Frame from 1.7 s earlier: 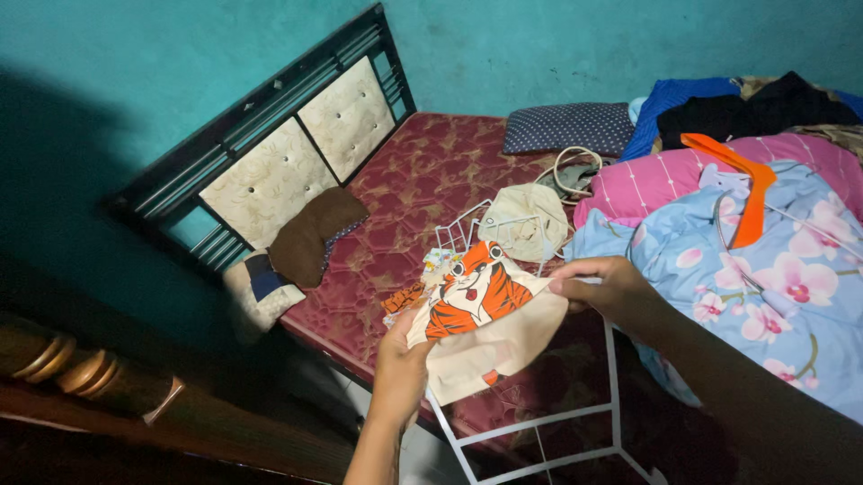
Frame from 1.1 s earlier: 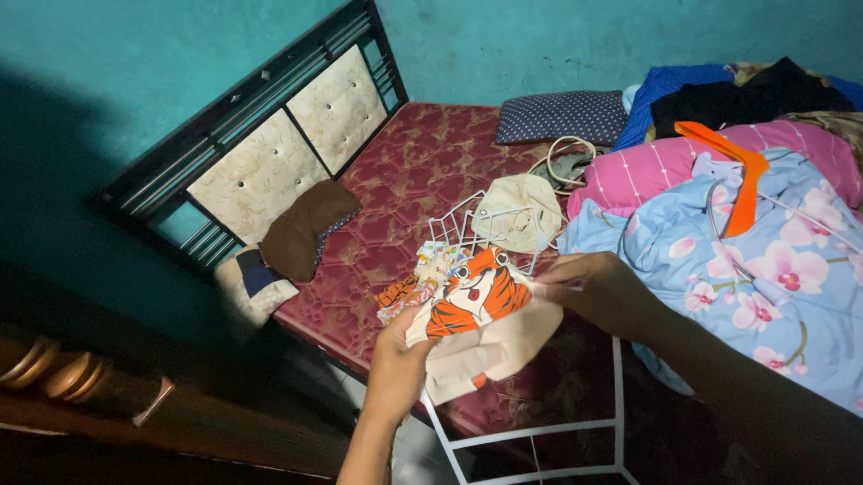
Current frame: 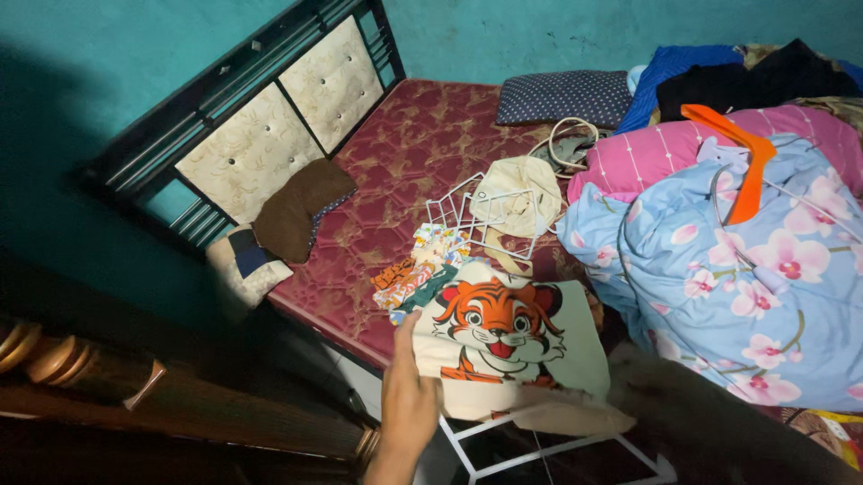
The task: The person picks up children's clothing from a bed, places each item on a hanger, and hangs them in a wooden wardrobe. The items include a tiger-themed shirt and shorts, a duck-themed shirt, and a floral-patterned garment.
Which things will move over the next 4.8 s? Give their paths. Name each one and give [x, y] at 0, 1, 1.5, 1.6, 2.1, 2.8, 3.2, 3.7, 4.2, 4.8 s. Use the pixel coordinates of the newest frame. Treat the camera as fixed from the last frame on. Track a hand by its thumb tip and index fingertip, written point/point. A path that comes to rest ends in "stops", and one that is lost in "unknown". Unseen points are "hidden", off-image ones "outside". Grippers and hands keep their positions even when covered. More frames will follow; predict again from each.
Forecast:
cream tiger-print shirt: [510, 344] [509, 396] [502, 342] [500, 345] [496, 321] [482, 291] [476, 272] [519, 245] [491, 171] [513, 142]
white plastic frame hanger: [539, 445] [492, 299] [538, 262] [545, 271] [552, 225] [590, 190] [588, 180] [645, 120] [553, 38] outside
left hand: [421, 376]/[411, 309] [448, 435]/[439, 429] [420, 364]/[403, 378] [417, 367]/[404, 380] [376, 356]/[379, 361] [311, 282]/[334, 273] [261, 252]/[266, 243] [314, 281]/[314, 276] [410, 269]/[452, 237] [421, 298]/[442, 277]
right hand: [585, 363]/[585, 362] [580, 349]/[578, 339] [534, 201]/[517, 218] [516, 207]/[511, 225] [558, 195]/[536, 213] [590, 177]/[559, 194] [588, 185]/[553, 192] [647, 114]/[623, 127] [545, 31]/[533, 47] outside

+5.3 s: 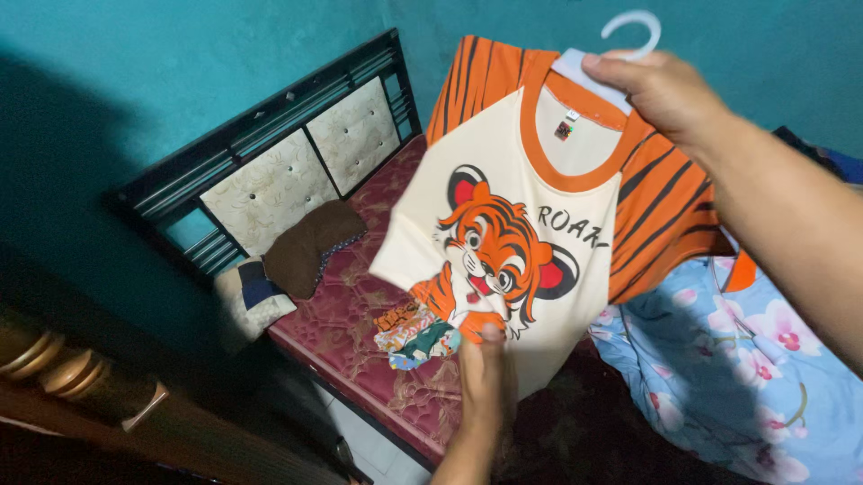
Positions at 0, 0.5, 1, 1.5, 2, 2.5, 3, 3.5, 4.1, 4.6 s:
cream tiger-print shirt: [526, 222] [549, 242] [557, 278] [537, 240] [538, 245] [504, 253] [469, 253] [526, 229] [553, 251] [552, 155]
white plastic frame hanger: [593, 74] [617, 116] [605, 194] [586, 182] [569, 216] [531, 213] [498, 211] [543, 183] [519, 131] outside
orange tiger-striped shorts: [395, 317] [395, 317] [395, 317] [395, 317] [397, 307] [392, 306] [411, 272] [419, 204] [497, 229] [425, 312]
left hand: [482, 321]/[488, 289] [419, 294]/[449, 278] [460, 316]/[486, 304] [434, 311]/[440, 314] [413, 304]/[390, 308] [412, 294]/[405, 297] [398, 263]/[403, 266] [377, 206]/[386, 204] [476, 218]/[487, 208] [406, 279]/[414, 246]
right hand: [593, 64]/[580, 73] [620, 112]/[610, 121] [603, 190]/[593, 200] [589, 184]/[587, 192] [571, 216]/[567, 222] [533, 213]/[530, 219] [498, 210]/[498, 216] [517, 190]/[522, 189] [488, 148]/[485, 153] outside

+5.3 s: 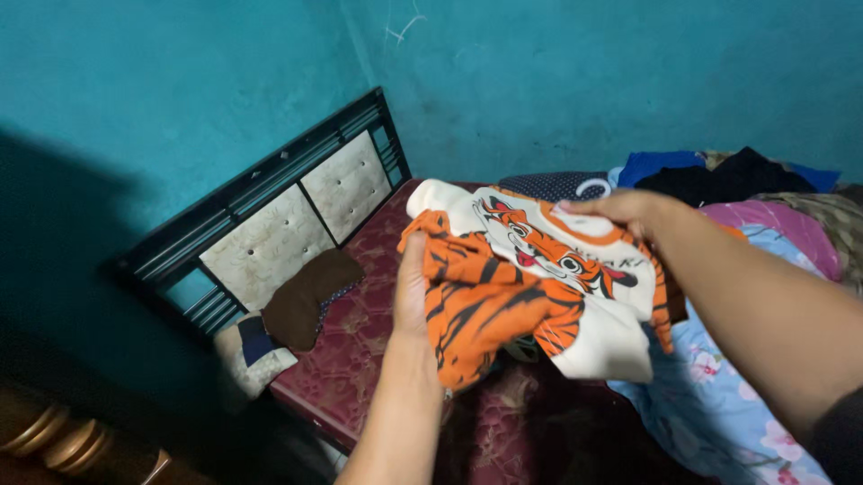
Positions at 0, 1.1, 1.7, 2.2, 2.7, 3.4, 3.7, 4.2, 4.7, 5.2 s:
cream tiger-print shirt: [560, 263] [541, 369] [547, 348] [497, 402] [423, 273] [438, 290] [450, 281] [494, 291] [491, 287] [491, 275]
white plastic frame hanger: [583, 213] hidden hidden hidden [488, 309] hidden hidden hidden hidden hidden
orange tiger-striped shorts: [479, 307] [491, 325] [503, 298] [518, 281] [477, 354] [478, 385] [496, 385] [497, 388] [457, 364] [511, 419]
left hand: [420, 228]/[452, 218] [445, 271]/[487, 265] [440, 287]/[446, 272] [483, 302]/[469, 291] [414, 249]/[408, 245] [398, 256]/[409, 255] [456, 284]/[448, 283] [446, 297]/[458, 292] [445, 294]/[433, 301] [478, 316]/[470, 322]
right hand: [561, 207]/[570, 225] [516, 285]/[493, 275] [540, 236]/[526, 236] [549, 206]/[509, 206] [492, 313]/[474, 296] [465, 336]/[461, 312] [476, 322]/[470, 292] [493, 286]/[504, 263] [489, 288]/[508, 276] [500, 285]/[511, 283]

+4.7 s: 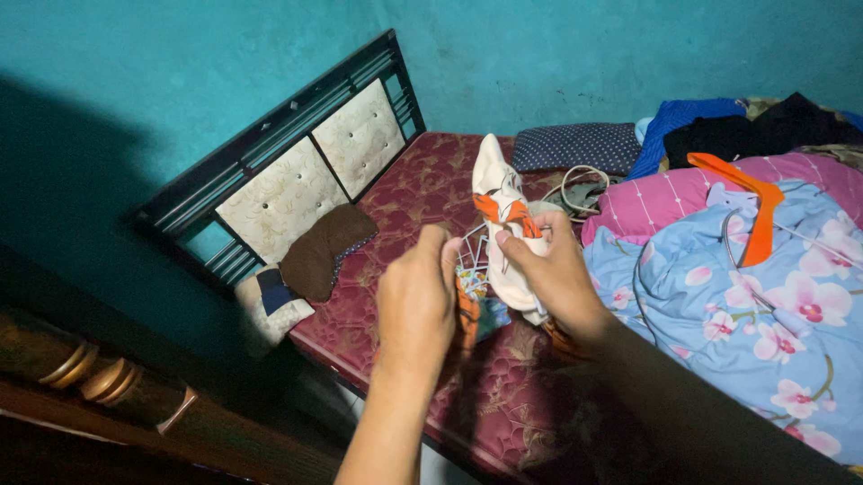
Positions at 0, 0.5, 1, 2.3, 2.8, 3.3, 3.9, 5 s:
cream tiger-print shirt: [506, 236] [506, 223] [518, 220] [513, 182] [509, 199] [480, 234] [486, 227] [587, 308]
white plastic frame hanger: hidden hidden hidden [589, 183] [555, 175] hidden hidden hidden
orange tiger-striped shorts: [465, 313] [519, 370] [530, 372] [501, 298] [499, 301] [524, 335] [536, 318] [538, 329]
left hand: [456, 241]/[443, 248] [490, 265]/[481, 271] [534, 322]/[533, 306] [473, 212]/[470, 205] [426, 214]/[426, 213] [446, 246]/[446, 246] [479, 278]/[464, 227] [504, 274]/[478, 219]
right hand: [503, 236]/[525, 225] [515, 234]/[528, 232] [524, 222]/[539, 214] [516, 263]/[526, 253] [534, 265]/[543, 247] [515, 271]/[497, 257] [520, 247]/[520, 239] [513, 250]/[507, 233]

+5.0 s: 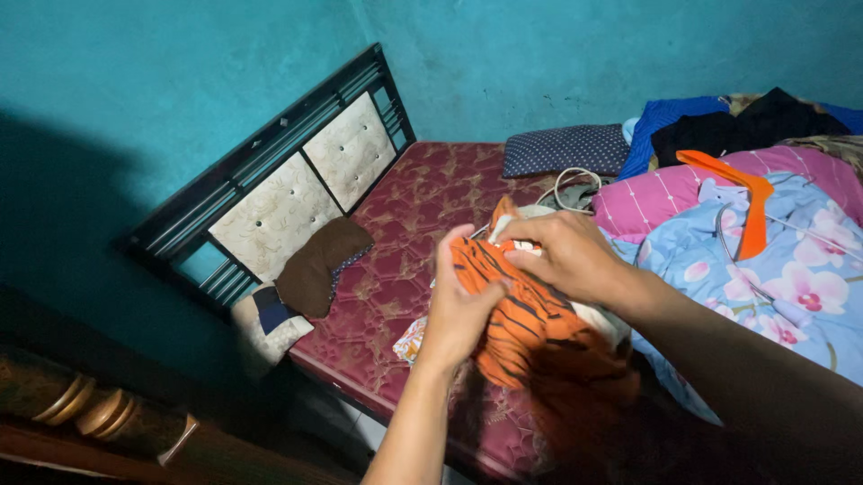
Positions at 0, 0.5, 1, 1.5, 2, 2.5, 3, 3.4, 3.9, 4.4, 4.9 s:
cream tiger-print shirt: [587, 313] [563, 313] [582, 332] [579, 312] [586, 321] [551, 335] [593, 336] [564, 331] [571, 347] [587, 314] [552, 310]
white plastic frame hanger: hidden hidden [555, 305] hidden hidden hidden hidden [537, 326] hidden hidden hidden
orange tiger-striped shorts: [539, 337] [528, 354] [545, 373] [532, 353] [559, 369] [515, 383] [559, 378] [522, 373] [527, 382] [579, 375] [541, 385]
left hand: [502, 283]/[473, 230] [506, 296]/[481, 262] [497, 295]/[479, 265] [495, 274]/[488, 265] [500, 283]/[479, 273] [484, 287]/[477, 284] [506, 291]/[486, 277] [488, 288]/[480, 287] [491, 288]/[479, 281] [553, 317]/[537, 310] [512, 292]/[491, 280]
right hand: [509, 259]/[502, 243] [527, 230]/[515, 224] [513, 236]/[520, 235] [517, 259]/[506, 252] [525, 225]/[535, 223] [511, 279]/[508, 276] [519, 232]/[535, 230] [519, 263]/[497, 257] [518, 266]/[523, 266] [525, 223]/[527, 225] [492, 235]/[487, 232]

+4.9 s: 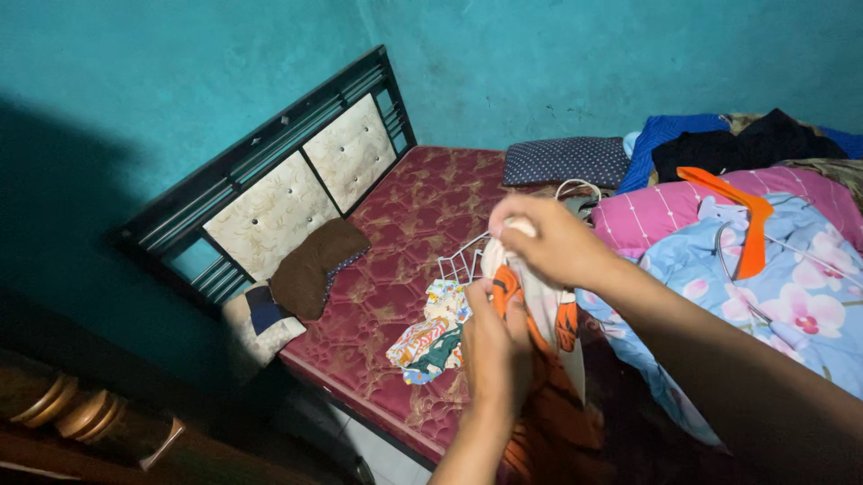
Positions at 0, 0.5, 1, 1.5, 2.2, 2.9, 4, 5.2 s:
cream tiger-print shirt: [556, 317] [582, 372] [579, 378] [573, 386] [579, 400] [617, 423] [615, 385] [462, 205]
white plastic frame hanger: hidden [542, 338] hidden hidden hidden hidden hidden [445, 104]
orange tiger-striped shorts: [542, 391] [539, 398] [534, 412] [524, 413] [523, 418] [513, 407] [522, 403] [489, 320]
left hand: [516, 297]/[494, 284] [511, 314]/[482, 282] [525, 337]/[507, 297] [512, 344]/[506, 316] [498, 338]/[490, 336] [492, 321]/[495, 319] [503, 324]/[512, 329] [394, 270]/[393, 251]
right hand: [498, 238]/[493, 236] [516, 298]/[514, 292] [515, 321]/[517, 325] [518, 311]/[516, 329] [521, 323]/[512, 335] [523, 342]/[532, 353] [537, 282]/[533, 281] [563, 273]/[544, 255]

